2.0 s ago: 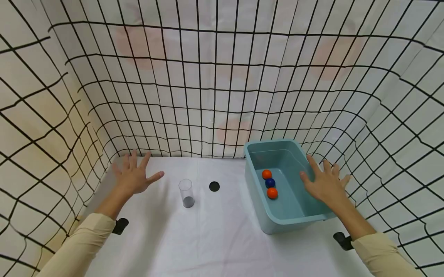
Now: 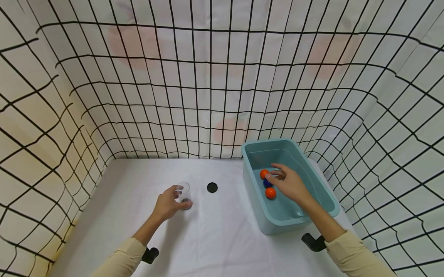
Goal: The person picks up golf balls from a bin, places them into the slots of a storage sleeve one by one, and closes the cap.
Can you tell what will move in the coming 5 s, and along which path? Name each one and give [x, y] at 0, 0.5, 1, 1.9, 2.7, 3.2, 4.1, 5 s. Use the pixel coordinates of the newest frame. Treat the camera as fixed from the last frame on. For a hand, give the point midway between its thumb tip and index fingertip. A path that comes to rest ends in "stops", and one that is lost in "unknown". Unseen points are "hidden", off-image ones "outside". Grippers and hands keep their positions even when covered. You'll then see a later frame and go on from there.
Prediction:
clear plastic storage sleeve: [185, 195] [185, 194] [183, 186] [186, 179] [187, 181] [183, 182] [181, 185] [194, 183]
orange golf ball: [271, 193] [271, 193] [271, 193] [271, 193] [271, 193] [271, 193] [272, 194] [275, 173]
left hand: [190, 196] [188, 195] [186, 185] [191, 177] [192, 179] [188, 181] [186, 184] [201, 182]
right hand: [271, 170] [274, 168] [278, 162] [280, 166] [275, 183] [275, 187] [275, 189] [275, 168]

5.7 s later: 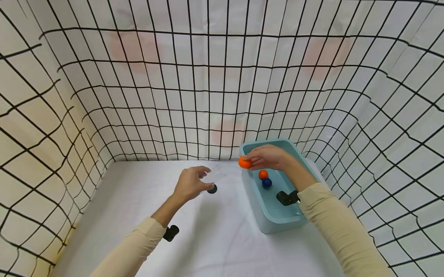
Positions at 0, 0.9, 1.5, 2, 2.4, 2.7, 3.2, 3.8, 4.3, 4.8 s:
clear plastic storage sleeve: [206, 179] [216, 181] [216, 181] [205, 180] [200, 180] stops
orange golf ball: [245, 162] [231, 172] hidden hidden hidden hidden hidden hidden hidden hidden
blue golf ball: [266, 183] [266, 183] [266, 183] [266, 183] [266, 183] [266, 183] [266, 183] [266, 183] [267, 183] [269, 171]
left hand: [215, 178] [223, 181] [221, 180] [212, 180] [205, 180] stops
right hand: [247, 159] [232, 168] [234, 167] [256, 158] [268, 163] [272, 169] [275, 176] [272, 179] [271, 179] [271, 167]

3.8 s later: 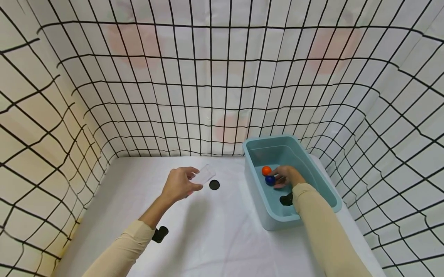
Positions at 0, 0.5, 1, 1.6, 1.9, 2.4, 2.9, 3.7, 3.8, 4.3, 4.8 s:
clear plastic storage sleeve: [198, 179] [197, 179] [200, 179] [208, 178] [212, 176] [214, 176] [214, 178] [212, 178] [211, 178] [204, 179] [199, 181]
blue golf ball: [270, 180] [270, 180] [272, 168] [261, 154] [248, 158] [231, 168] [228, 170] [210, 180] [209, 179] [203, 181] [198, 182]
left hand: [204, 179] [202, 179] [205, 179] [213, 178] [217, 177] [219, 178] [219, 179] [217, 180] [216, 180] [210, 181] [205, 182]
right hand: [276, 176] [275, 176] [275, 164] [262, 151] [248, 156] [232, 165] [229, 167] [238, 158] [243, 156] [268, 151] [274, 163]

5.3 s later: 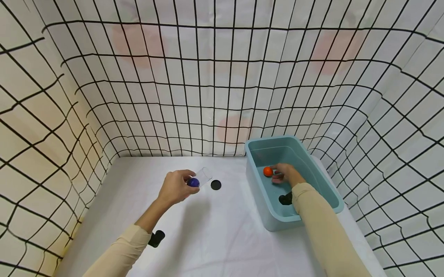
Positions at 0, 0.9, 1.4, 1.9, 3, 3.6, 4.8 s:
clear plastic storage sleeve: [195, 182] [194, 184] [193, 184] [198, 183] [213, 181] [216, 182] [196, 180]
blue golf ball: [194, 182] [192, 185] [192, 185] [197, 184] [212, 181] [214, 183] [195, 180]
orange golf ball: [268, 172] [268, 172] [268, 171] [269, 160] [248, 160] [235, 174] [205, 174]
left hand: [201, 182] [199, 184] [199, 185] [204, 184] [219, 182] [222, 183] [202, 180]
right hand: [276, 170] [273, 169] [273, 169] [272, 159] [249, 158] [234, 170] [225, 163]

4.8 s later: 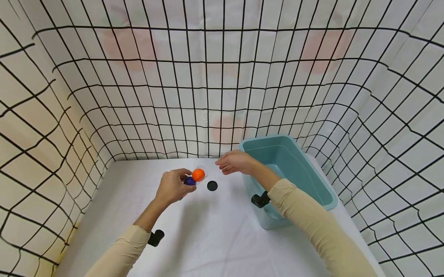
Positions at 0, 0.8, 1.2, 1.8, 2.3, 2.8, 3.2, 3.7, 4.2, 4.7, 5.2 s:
clear plastic storage sleeve: [191, 181] [179, 182] [178, 183] [178, 182] [180, 183] [187, 185] [194, 189] [199, 189] [199, 191] stops
blue golf ball: [190, 181] [178, 183] [177, 184] [177, 183] [178, 185] [187, 187] [193, 190] [199, 189] [199, 191] stops
orange golf ball: [198, 175] [185, 176] [185, 177] [185, 176] [186, 177] [193, 179] [200, 183] [204, 184] [204, 185] stops
round black cap: [212, 185] [212, 185] [212, 185] [212, 184] [213, 185] [215, 175] [217, 174] [218, 177] [215, 179] [214, 179] [209, 181]
left hand: [198, 181] [185, 182] [184, 183] [184, 182] [186, 184] [193, 186] [200, 189] [204, 189] stops
right hand: [219, 163] [213, 168] [215, 177] [215, 184] [215, 185] [218, 174] [220, 173] [220, 177] [217, 178] [216, 179] [210, 182]

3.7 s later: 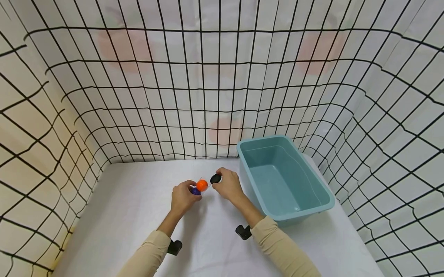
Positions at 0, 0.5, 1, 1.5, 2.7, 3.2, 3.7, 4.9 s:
round black cap: [216, 178] [213, 180] [212, 180] [207, 183] [206, 184] [206, 185] [203, 184] [200, 185]
right hand: [218, 178] [215, 179] [214, 181] [208, 184] [205, 186] [206, 187] [203, 187] [203, 185]

